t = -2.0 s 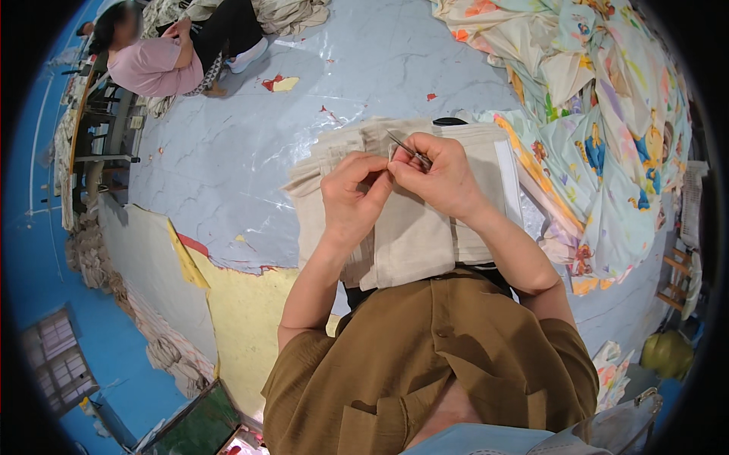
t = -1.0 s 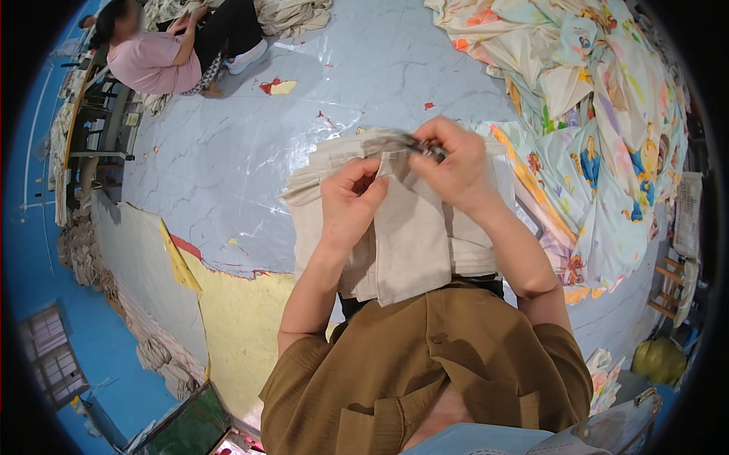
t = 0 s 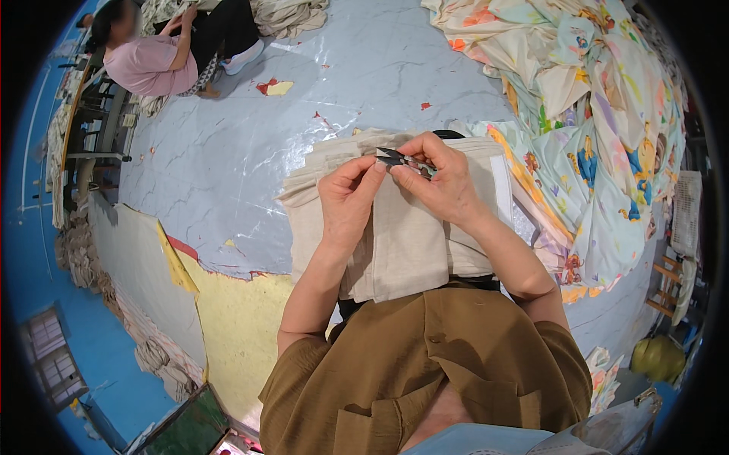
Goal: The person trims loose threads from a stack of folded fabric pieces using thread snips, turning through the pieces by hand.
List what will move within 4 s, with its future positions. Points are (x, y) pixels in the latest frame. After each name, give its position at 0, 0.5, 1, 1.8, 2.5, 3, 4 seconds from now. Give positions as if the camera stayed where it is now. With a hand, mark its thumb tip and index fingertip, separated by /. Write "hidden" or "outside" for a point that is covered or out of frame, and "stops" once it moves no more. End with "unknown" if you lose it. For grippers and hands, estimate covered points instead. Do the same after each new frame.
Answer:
black thread snips: (406, 162) (417, 160) (462, 185) (393, 287) (408, 277) (563, 217) (520, 269)
beige fabric piece with white strip: (410, 227) (409, 229) (408, 214) (408, 205) (408, 201) (410, 209) (400, 194)
beige fabric piece with white strip: (485, 188) (485, 188) (485, 188) (485, 188) (485, 188) (485, 188) (490, 211)
left hand: (380, 165)/(384, 157) (380, 169)/(383, 161) (377, 159)/(377, 157) (346, 273)/(348, 275) (370, 305)/(372, 300) (380, 295)/(374, 297) (477, 260)/(479, 254)
right hand: (396, 171)/(407, 155) (404, 163)/(411, 152) (442, 180)/(446, 175) (387, 295)/(381, 281) (388, 286)/(391, 287) (548, 207)/(550, 197) (509, 269)/(515, 260)

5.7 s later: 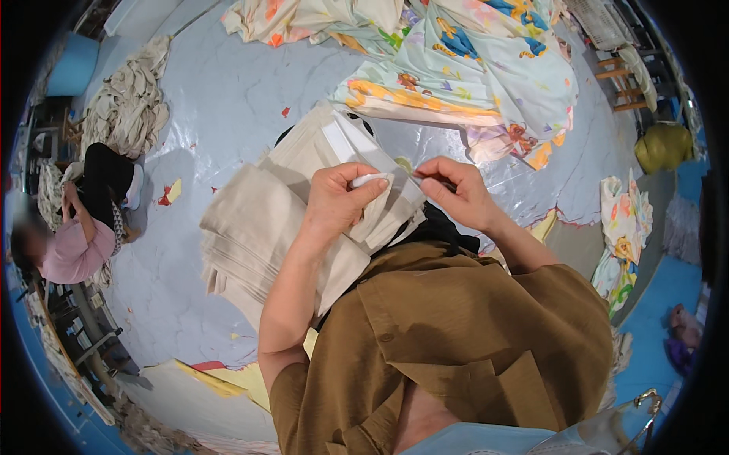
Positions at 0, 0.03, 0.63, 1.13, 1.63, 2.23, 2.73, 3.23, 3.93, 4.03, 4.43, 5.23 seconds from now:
black thread snips: (439, 182) (435, 182) (415, 181) (429, 176) (407, 182) (409, 181) (411, 181) (419, 169) (393, 164) (390, 168) (375, 169) (370, 173)
beige fabric piece with white strip: (367, 210) (367, 209) (372, 215) (375, 211) (371, 208) (370, 209) (371, 208) (370, 205) (362, 186) (357, 188) (327, 179) (320, 175)
left hand: (386, 182)/(383, 181) (386, 182)/(383, 181) (389, 187)/(388, 183) (387, 185)/(385, 181) (375, 182)/(377, 178) (377, 184)/(377, 180) (380, 183)/(380, 180) (378, 183)/(378, 179) (384, 201)/(356, 166) (376, 203)/(353, 168) (355, 191)/(350, 191) (346, 179)/(349, 184)
right hand: (425, 180)/(418, 173) (422, 187)/(415, 179) (409, 192)/(402, 181) (417, 184)/(412, 171) (395, 195)/(390, 178) (397, 190)/(395, 174) (401, 191)/(399, 175) (404, 177)/(400, 164) (380, 175)/(381, 183) (373, 174)/(376, 183) (359, 178)/(365, 184) (362, 182)/(365, 166)

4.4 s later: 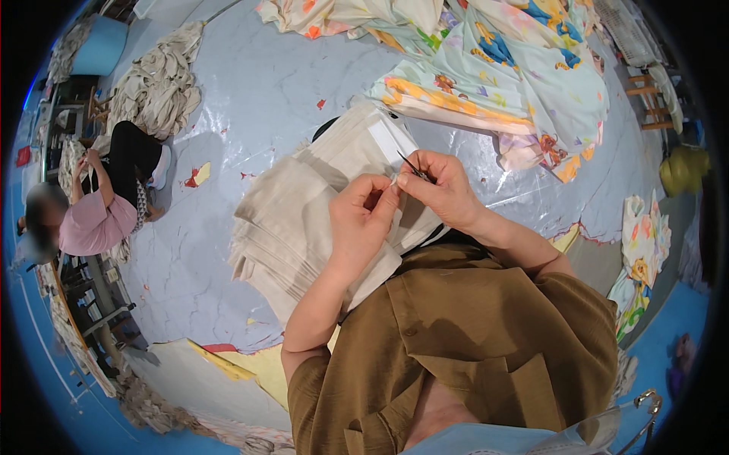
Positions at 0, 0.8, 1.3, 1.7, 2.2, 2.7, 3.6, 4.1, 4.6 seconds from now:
black thread snips: (417, 171) (412, 175) (415, 176) (430, 164) (443, 177) (451, 165) (409, 112) (385, 127) (395, 123)
beige fabric piece with white strip: (370, 176) (365, 172) (366, 171) (367, 166) (373, 168) (391, 184) stops
left hand: (395, 191)/(390, 190) (387, 178)/(390, 183) (393, 181)/(391, 185) (404, 192)/(402, 198) (408, 203)/(405, 192) (364, 123)/(364, 122) (360, 129)/(361, 130) stops
right hand: (401, 178)/(406, 185) (403, 183)/(407, 167) (408, 181)/(413, 169) (414, 168)/(415, 159) (426, 190)/(424, 175) (434, 170)/(433, 157) (393, 113)/(396, 107) (374, 133)/(377, 128) (378, 130)/(380, 127)

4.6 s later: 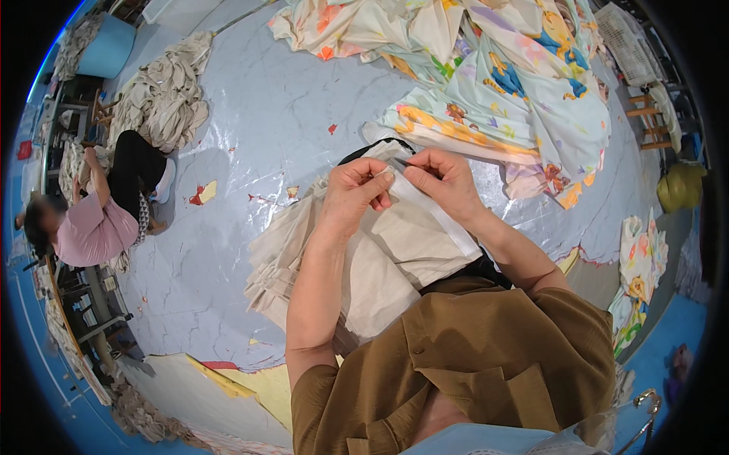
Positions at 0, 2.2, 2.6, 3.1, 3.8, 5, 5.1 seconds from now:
black thread snips: (424, 168) (430, 191) (430, 190) (441, 172) (491, 253) (423, 291) (426, 278)
beige fabric piece with white strip: (412, 230) (420, 236) (420, 237) (419, 234) (401, 247) (353, 273) (345, 256)
left hand: (391, 175)/(392, 172) (389, 195)/(394, 196) (388, 195)/(390, 197) (392, 193)/(391, 192) (310, 199)/(313, 193) (336, 293)/(330, 276) (368, 313)/(368, 298)
right hand: (407, 176)/(408, 171) (424, 201)/(425, 197) (424, 201)/(424, 196) (433, 191)/(432, 180) (465, 262)/(469, 251) (420, 302)/(407, 291) (429, 286)/(419, 273)

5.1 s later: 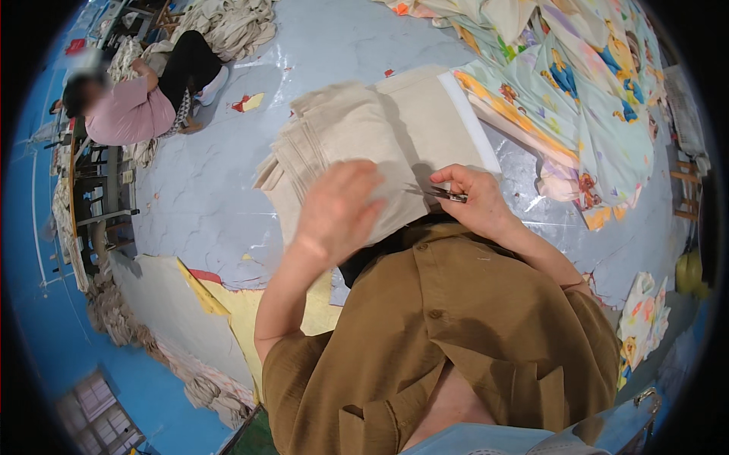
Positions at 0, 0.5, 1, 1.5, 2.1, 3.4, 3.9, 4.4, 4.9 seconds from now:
black thread snips: (441, 193) (428, 198) (441, 217) (520, 177) (536, 139) (485, 54) (493, 60) (494, 131) (519, 169)
beige fabric piece with white strip: (367, 154) (373, 183) (374, 181) (361, 138) stops
beige fabric piece with white strip: (439, 123) (439, 123) (439, 123) (439, 123) (450, 157) (451, 165) (449, 165) (436, 160) (422, 133)
left hand: (371, 195)/(377, 171) (364, 123)/(372, 101) (363, 117)/(366, 90) (383, 132)/(397, 99) (421, 95)/(413, 98) (440, 71)/(435, 74) (439, 70)/(437, 72) (432, 66)/(431, 62) (485, 146)/(487, 122)
right hand: (442, 204)/(435, 186) (430, 202)/(426, 187) (441, 219)/(444, 207) (507, 170)/(506, 159) (515, 137)/(524, 130) (465, 58)/(465, 56) (471, 57)/(475, 58) (479, 141)/(481, 143) (501, 172)/(503, 180)

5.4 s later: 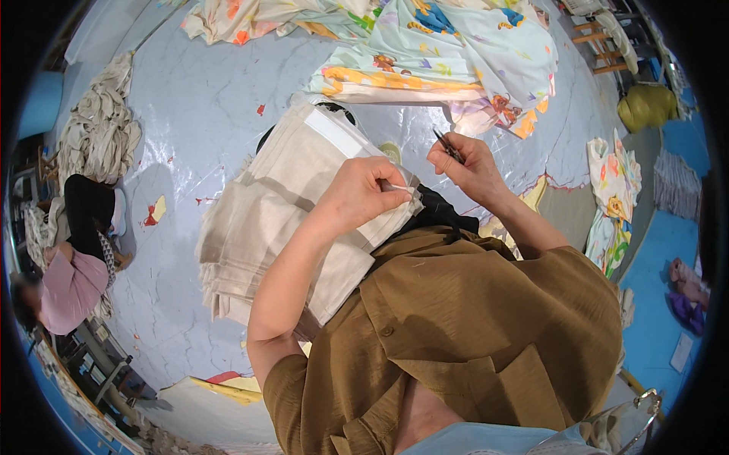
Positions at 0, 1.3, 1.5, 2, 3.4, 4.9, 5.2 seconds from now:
black thread snips: (449, 149) (430, 186) (442, 173) (434, 189) (377, 188) (370, 249) (336, 316)
beige fabric piece with white strip: (323, 165) (324, 166) (322, 165) (317, 163) (315, 176) (327, 209) (282, 264)
right hand: (430, 160)/(433, 161) (421, 197)/(420, 186) (425, 185)/(425, 174) (414, 197)/(420, 197) (375, 195)/(367, 180) (356, 267)/(345, 256) (346, 319)/(331, 314)

